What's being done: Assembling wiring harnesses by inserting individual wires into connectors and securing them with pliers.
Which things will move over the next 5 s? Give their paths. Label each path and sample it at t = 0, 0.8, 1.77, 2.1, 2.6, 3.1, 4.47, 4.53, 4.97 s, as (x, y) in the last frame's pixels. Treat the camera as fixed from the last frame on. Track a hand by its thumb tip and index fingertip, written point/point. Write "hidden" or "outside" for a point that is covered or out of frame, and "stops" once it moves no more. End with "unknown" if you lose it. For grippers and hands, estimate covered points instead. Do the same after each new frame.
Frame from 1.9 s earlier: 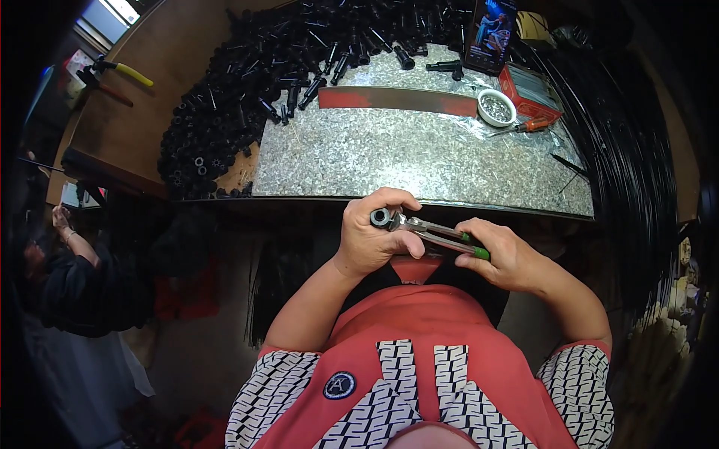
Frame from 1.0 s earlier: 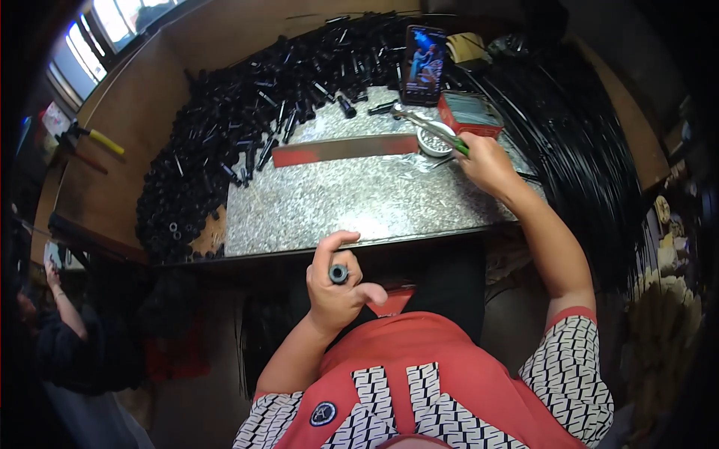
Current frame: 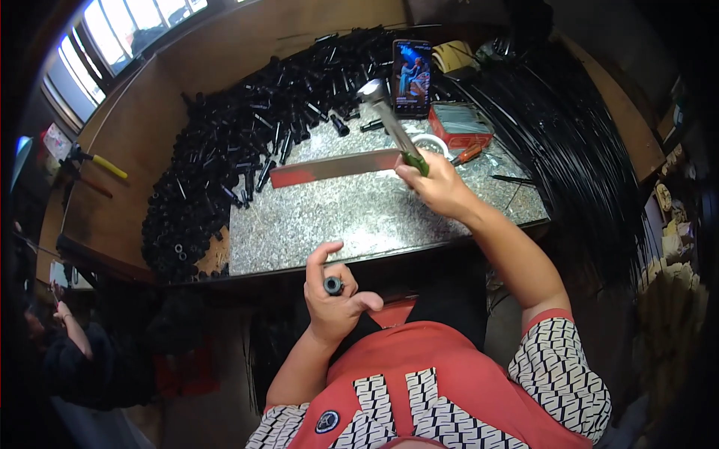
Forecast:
green-handled pliers: (397, 130) (392, 223) (368, 291) (333, 221) (378, 273) (380, 270) (383, 283) (382, 283) (396, 226)
black tubular connector assembly: (333, 286) (345, 278) (340, 280) (320, 283) (293, 278) (315, 278) (320, 279) (318, 278) (208, 299)
left hand: (387, 302)/(339, 245) (394, 302)/(342, 237) (397, 289)/(351, 242) (359, 315)/(321, 235) (342, 293)/(297, 233) (372, 288)/(320, 238) (366, 278)/(328, 233) (366, 277)/(326, 232) (174, 334)/(168, 238)
right hand: (402, 166)/(407, 171) (365, 276)/(363, 271) (360, 289)/(363, 272) (336, 290)/(347, 270) (419, 281)/(386, 248) (420, 266)/(391, 240) (436, 282)/(398, 258) (432, 285)/(396, 258) (414, 257)/(409, 210)

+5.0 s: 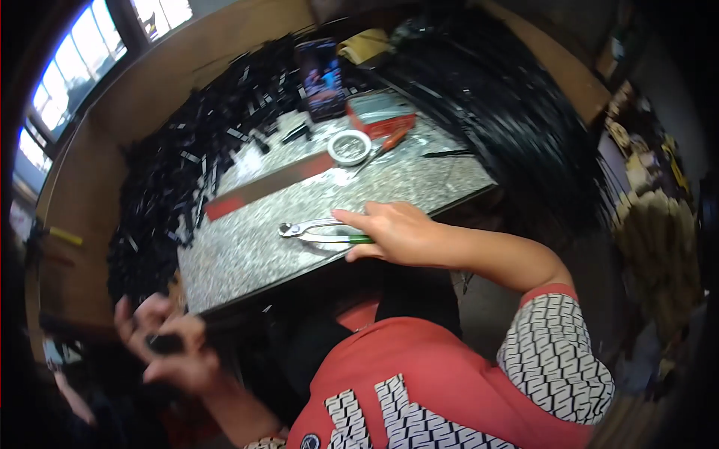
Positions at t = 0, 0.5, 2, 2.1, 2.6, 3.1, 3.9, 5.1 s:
green-handled pliers: (329, 231) (354, 202) stops
bundle of thin black hinged rods: hidden hidden (504, 48) (503, 43) (478, 13) outside (220, 125) (174, 191)
left hand: (143, 381)/(122, 296) (74, 408)/(76, 367) (251, 314)/(243, 309) (251, 317)/(241, 313) (257, 320)/(246, 309) (259, 325)/(247, 311) (276, 193)/(168, 150) (200, 171)/(176, 157)
right hand: (353, 258)/(339, 213) (465, 150)/(472, 139) (512, 60)/(525, 68) (512, 46)/(527, 54) (489, 26)/(502, 37) outside (295, 135)/(315, 130) (253, 209)/(259, 197)

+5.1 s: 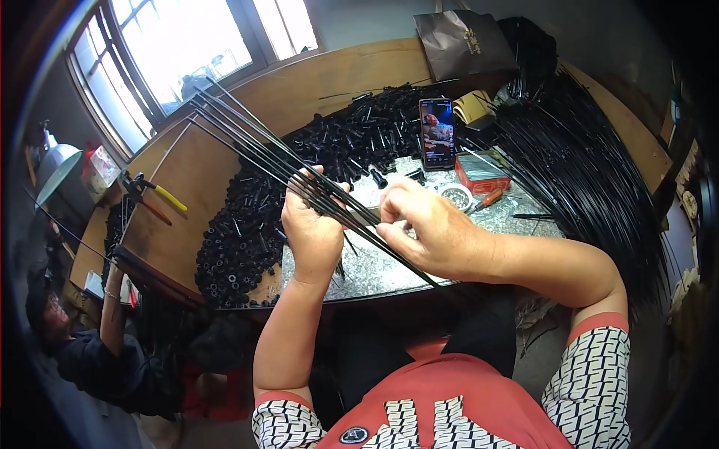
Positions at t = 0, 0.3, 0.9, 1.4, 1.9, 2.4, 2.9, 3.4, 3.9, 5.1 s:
bundle of thin black hinged rods: (320, 196) (320, 197) (320, 195) (329, 194) (350, 159) (374, 279) (396, 278) (395, 270) stops
left hand: (342, 188)/(323, 171) (334, 186)/(315, 171) (341, 178)/(334, 164) (338, 169)/(335, 157) (360, 135)/(362, 125) (381, 323)/(396, 273) (410, 308)/(417, 273) (410, 308)/(403, 259) (404, 296)/(402, 257) (410, 299)/(408, 258)
right hand: (386, 227)/(393, 220) (388, 144)/(395, 151) (415, 184)/(420, 186) (410, 283)/(399, 286) (419, 256)/(410, 264) (417, 325)/(423, 325) (430, 320)/(426, 312) (407, 311)/(400, 289) (409, 305)/(406, 297) (394, 186)/(380, 183)

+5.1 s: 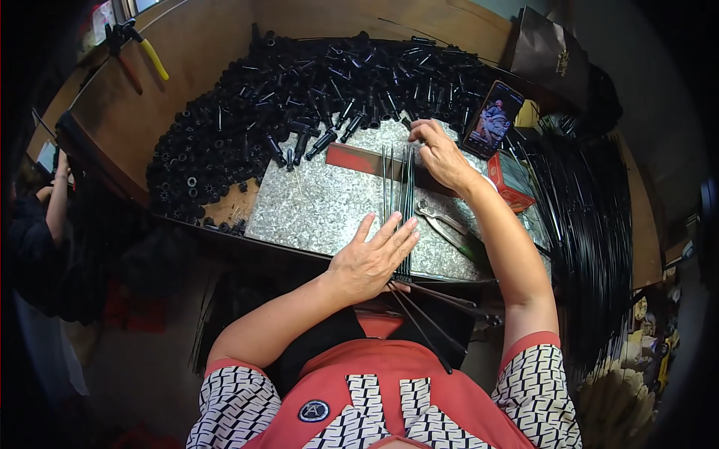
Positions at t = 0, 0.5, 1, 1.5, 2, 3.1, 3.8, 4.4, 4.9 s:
bundle of thin black hinged rods: (400, 241) (399, 237) (396, 235) (396, 222) (395, 218) (389, 221) (398, 218) stops
left hand: (396, 278)/(415, 233) (400, 287)/(412, 232) (392, 281)/(411, 232) (399, 289)/(416, 237) (390, 289)/(407, 230) (384, 281)/(399, 221) (398, 285)/(412, 225) unknown
right hand: (428, 147)/(413, 137) (440, 156)/(424, 141) (420, 178)/(406, 161) (455, 191)/(455, 178) (549, 225)/(547, 226) (511, 177)/(510, 174) (442, 170)/(435, 164) (445, 170)/(437, 165) (437, 163)/(428, 160)

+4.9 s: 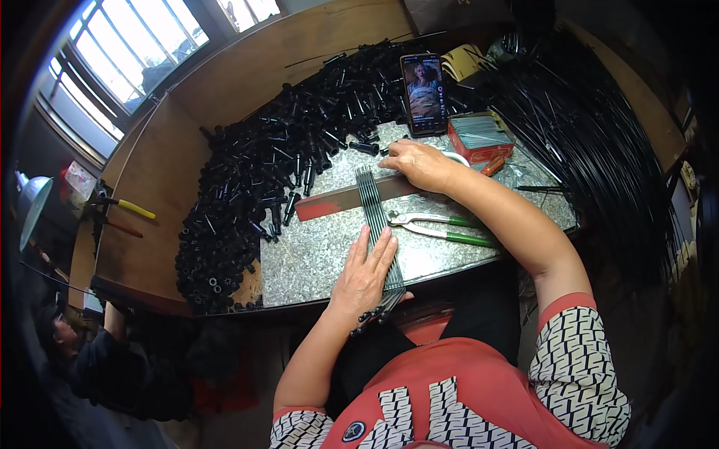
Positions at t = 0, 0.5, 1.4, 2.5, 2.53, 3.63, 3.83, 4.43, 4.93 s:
right hand: (395, 167)/(388, 167) (397, 164)/(390, 163) (491, 126)/(489, 126) (406, 164)/(396, 161) (405, 165)/(395, 162) (395, 168)/(387, 163) (392, 167)/(384, 163) (389, 164)/(367, 158) (391, 162)/(368, 161)

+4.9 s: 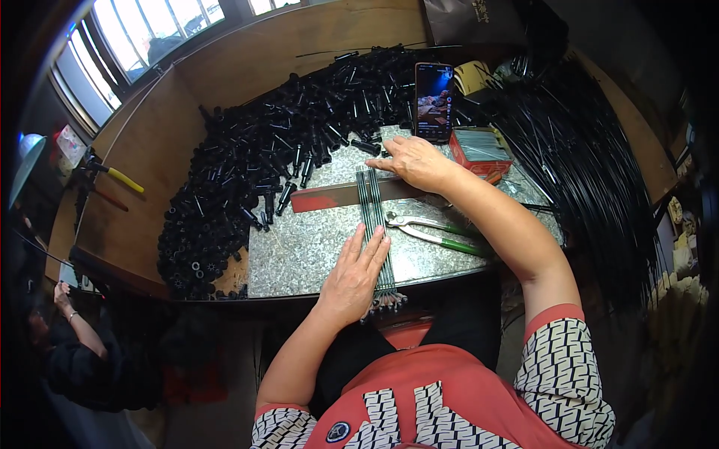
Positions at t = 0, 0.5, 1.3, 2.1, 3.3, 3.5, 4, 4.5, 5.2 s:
left hand: (369, 276)/(386, 238) (369, 277)/(386, 238) (369, 277)/(386, 238) (377, 286)/(387, 240) (402, 297)/(393, 244) (395, 296)/(388, 244) (396, 293)/(390, 244) (397, 294)/(392, 244) (399, 309)/(394, 239)
right hand: (392, 164)/(369, 160) (393, 165)/(369, 160) (392, 164)/(367, 160) (392, 167)/(369, 162) (492, 153)/(494, 153) (472, 143)/(473, 142) (400, 170)/(404, 171) (414, 194)/(421, 189) (473, 189)/(476, 178)

